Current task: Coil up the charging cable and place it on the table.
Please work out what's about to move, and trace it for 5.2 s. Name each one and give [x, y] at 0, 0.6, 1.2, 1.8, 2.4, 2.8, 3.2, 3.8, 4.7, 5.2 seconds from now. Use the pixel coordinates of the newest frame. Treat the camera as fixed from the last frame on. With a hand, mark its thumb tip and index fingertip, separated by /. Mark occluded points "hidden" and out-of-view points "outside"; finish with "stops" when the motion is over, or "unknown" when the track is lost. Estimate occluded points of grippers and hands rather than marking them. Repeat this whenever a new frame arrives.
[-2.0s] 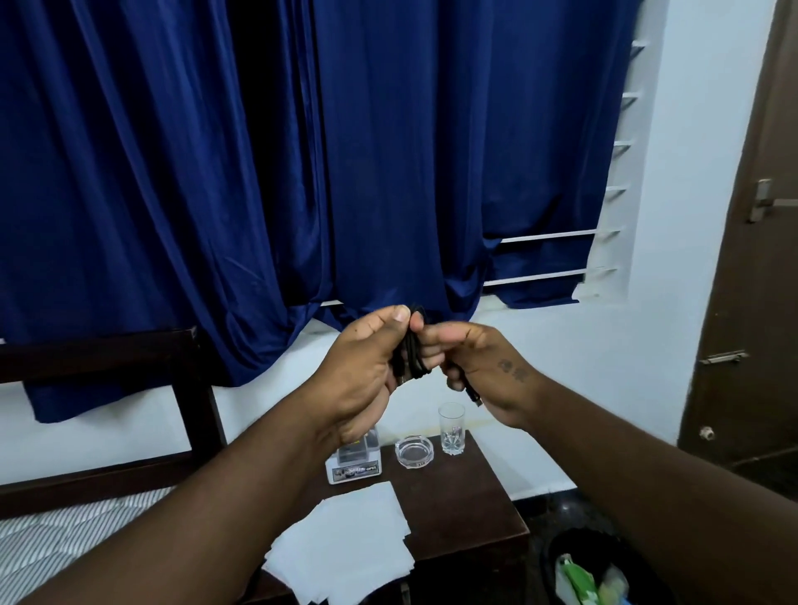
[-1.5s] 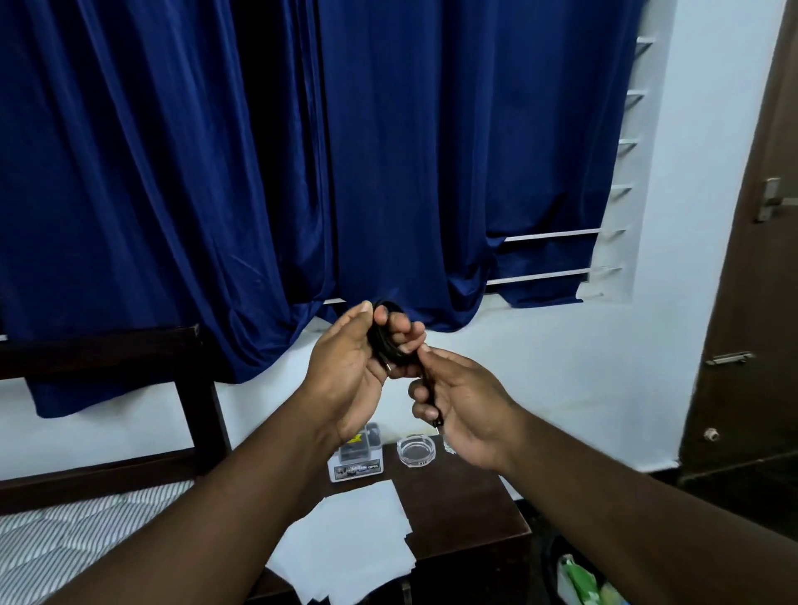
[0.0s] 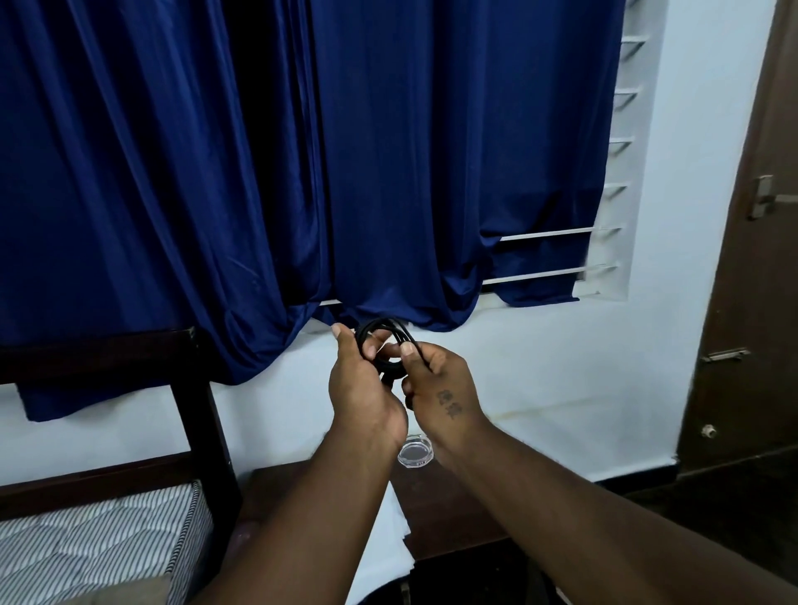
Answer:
black charging cable: [385, 347] [403, 363] [399, 370] [412, 381] [417, 385] [417, 393] [411, 399] [413, 387] [407, 379] [404, 381]
left hand: [342, 321]/[380, 354] [390, 334]/[394, 358] [388, 348]/[387, 375] [401, 357]/[396, 384] [413, 366]/[404, 392] [410, 365]/[404, 395] [405, 363]/[402, 395] [404, 361]/[396, 388] [393, 354]/[391, 383] [390, 356]/[388, 386]
right hand: [407, 346]/[383, 350] [420, 349]/[415, 367] [418, 347]/[413, 360] [425, 364]/[419, 370] [405, 386]/[420, 371] [415, 384]/[416, 367] [410, 372]/[405, 375] [423, 371]/[427, 364] [429, 366]/[437, 362] [427, 372]/[414, 372]

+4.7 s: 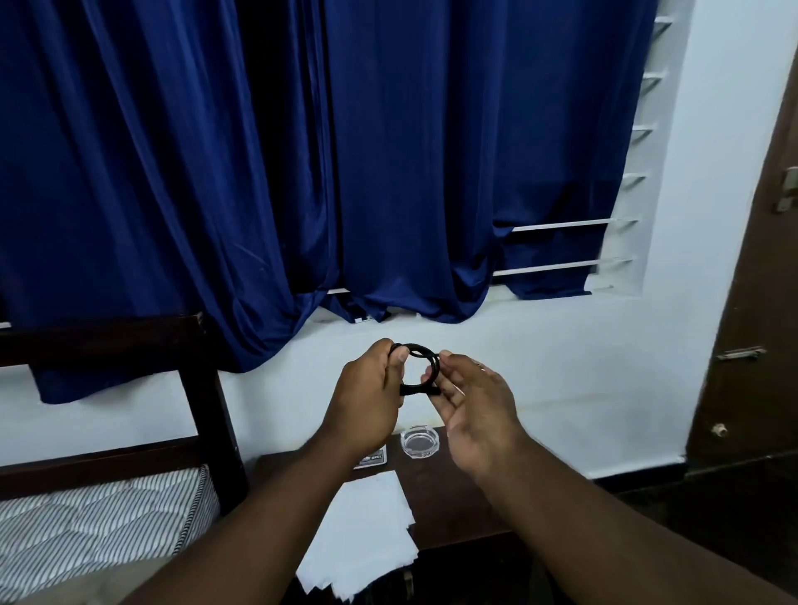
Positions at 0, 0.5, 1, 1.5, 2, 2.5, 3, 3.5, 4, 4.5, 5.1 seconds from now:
black charging cable: [416, 369] [414, 372] [405, 375] [398, 374] [396, 385] [363, 389] [358, 386] [347, 387] [350, 398] [338, 400] [321, 405]
left hand: [403, 343]/[400, 373] [399, 345]/[397, 376] [393, 352]/[384, 378] [386, 352]/[374, 370] [383, 365]/[372, 384] [352, 367]/[343, 388] [348, 366]/[341, 389] [338, 373]/[329, 392] [339, 385]/[331, 403] [327, 383]/[322, 403] [306, 388]/[306, 408]
right hand: [440, 356]/[447, 353] [437, 363]/[423, 363] [412, 373]/[427, 361] [406, 369]/[400, 356] [392, 377]/[390, 362] [360, 380]/[366, 374] [362, 377]/[373, 361] [353, 385]/[362, 369] [343, 397]/[352, 389] [343, 389]/[343, 381] [323, 410]/[327, 413]

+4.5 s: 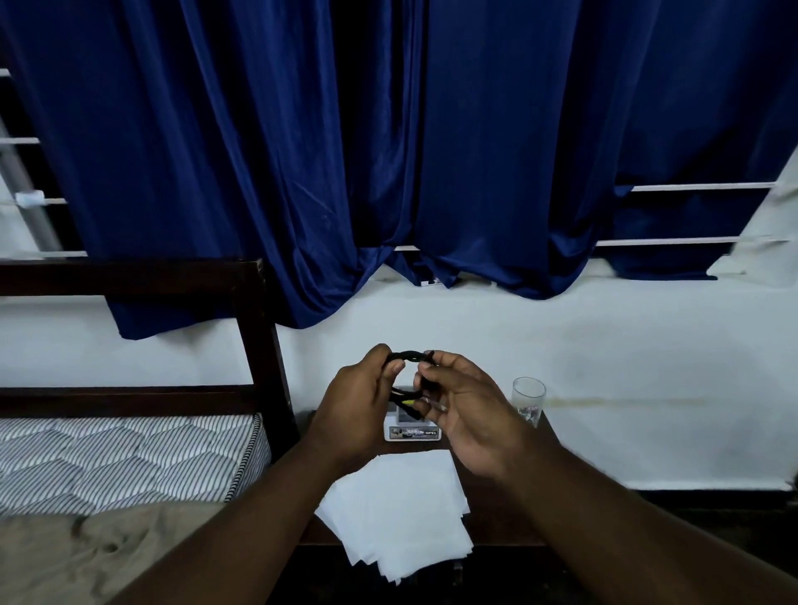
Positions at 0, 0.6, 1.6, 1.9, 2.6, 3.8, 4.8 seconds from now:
black charging cable: [410, 380] [387, 381] [343, 414] [337, 420] [329, 427] stops
left hand: [398, 360]/[390, 382] [372, 360]/[370, 382] [334, 419]/[335, 413] [331, 425]/[335, 415] [321, 422]/[317, 419] [314, 428]/[312, 420] [375, 491]/[373, 469]
right hand: [418, 368]/[416, 359] [389, 387]/[392, 390] [341, 415]/[353, 418] [336, 423]/[348, 426] [345, 430]/[345, 429] [343, 440]/[342, 435] [426, 465]/[420, 456]

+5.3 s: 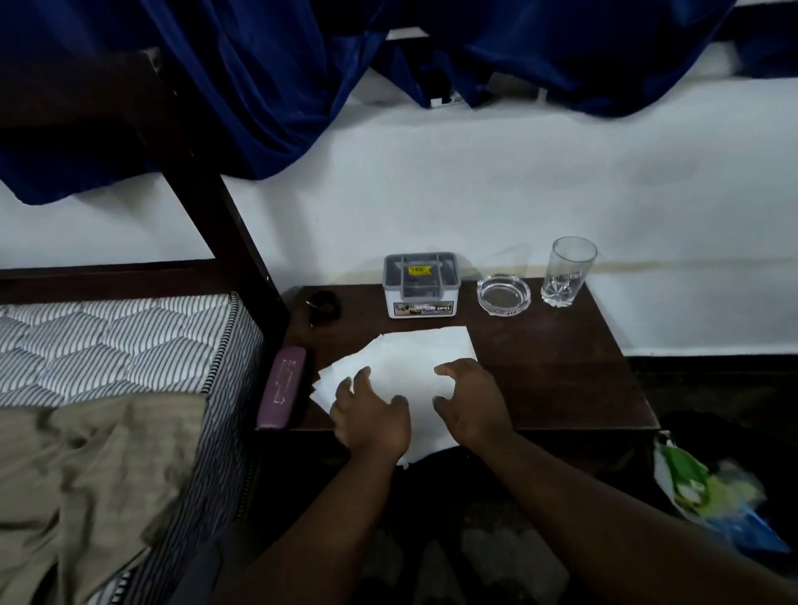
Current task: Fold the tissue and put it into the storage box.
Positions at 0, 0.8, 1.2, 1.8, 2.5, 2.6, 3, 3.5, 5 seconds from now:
stack of white tissues: [409, 384] [402, 383] [407, 378] [417, 379] [429, 379] [435, 374] [410, 384] [399, 389] [406, 380]
left hand: [395, 397]/[362, 368] [379, 406]/[329, 381] [410, 388]/[366, 362] [424, 375]/[401, 368] [414, 380]/[380, 333] [415, 374]/[384, 330] [387, 388]/[367, 369] [377, 400]/[337, 379] [382, 357]/[328, 356]
right hand: [435, 403]/[438, 373] [424, 414]/[426, 382] [427, 413]/[430, 380] [426, 412]/[430, 384] [440, 386]/[455, 350] [440, 372]/[466, 336] [425, 372]/[438, 346] [413, 384]/[424, 349] [420, 352]/[423, 343]

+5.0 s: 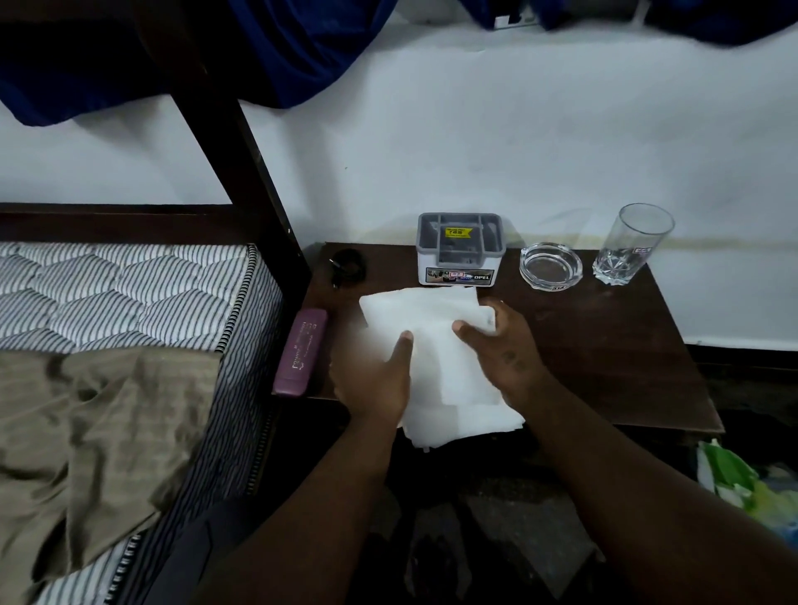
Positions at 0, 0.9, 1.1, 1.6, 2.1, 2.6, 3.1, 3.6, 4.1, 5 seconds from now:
stack of white tissues: [431, 352] [454, 349] [454, 342] [456, 351] [423, 368] [402, 364] [394, 359] [395, 362] [404, 368] [397, 373]
left hand: [413, 329]/[353, 323] [403, 327]/[418, 322] [397, 322]/[416, 319] [403, 314]/[428, 324] [393, 364]/[387, 356] [376, 376]/[364, 360] [376, 378]/[363, 360] [377, 379]/[363, 359] [383, 376]/[343, 350] [365, 372]/[354, 363]
right hand: [456, 326]/[460, 316] [491, 314]/[504, 328] [490, 312]/[500, 324] [488, 317]/[488, 317] [442, 354]/[453, 326] [414, 340]/[431, 314] [402, 341]/[427, 307] [405, 336]/[417, 302] [419, 352]/[414, 344] [433, 326]/[434, 318]

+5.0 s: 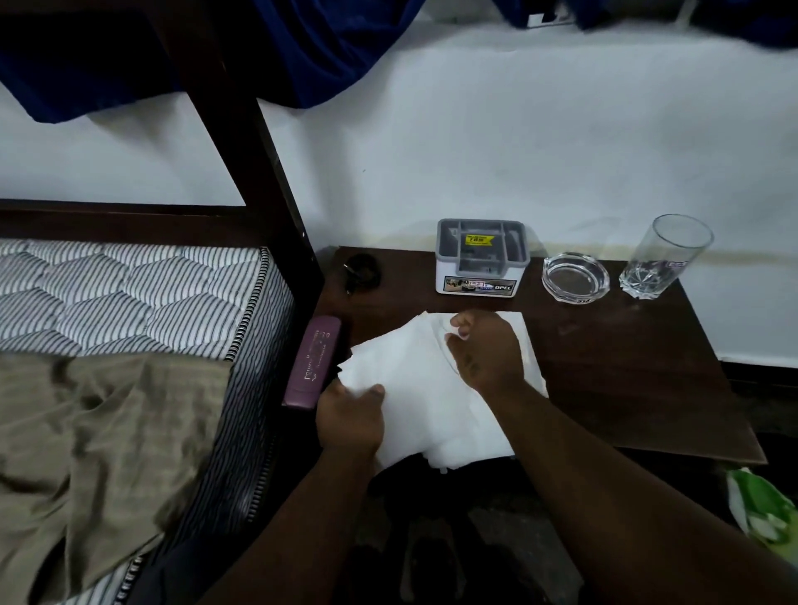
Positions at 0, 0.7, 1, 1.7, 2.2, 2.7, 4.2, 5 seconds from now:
stack of white tissues: [414, 387] [405, 388] [405, 389] [452, 375] [471, 381] [503, 370] [478, 386] [464, 369]
left hand: [381, 385]/[369, 375] [377, 384]/[361, 380] [379, 384]/[365, 378] [417, 384]/[407, 368] [433, 381]/[430, 368] [466, 387]/[475, 374] [410, 312]/[437, 317] [429, 349]/[449, 342]
right hand: [452, 338]/[453, 330] [433, 336]/[439, 328] [431, 336]/[437, 335] [487, 325]/[495, 341] [650, 270]/[649, 278] [539, 340]/[530, 328] [512, 389]/[483, 366] [490, 395]/[480, 360]

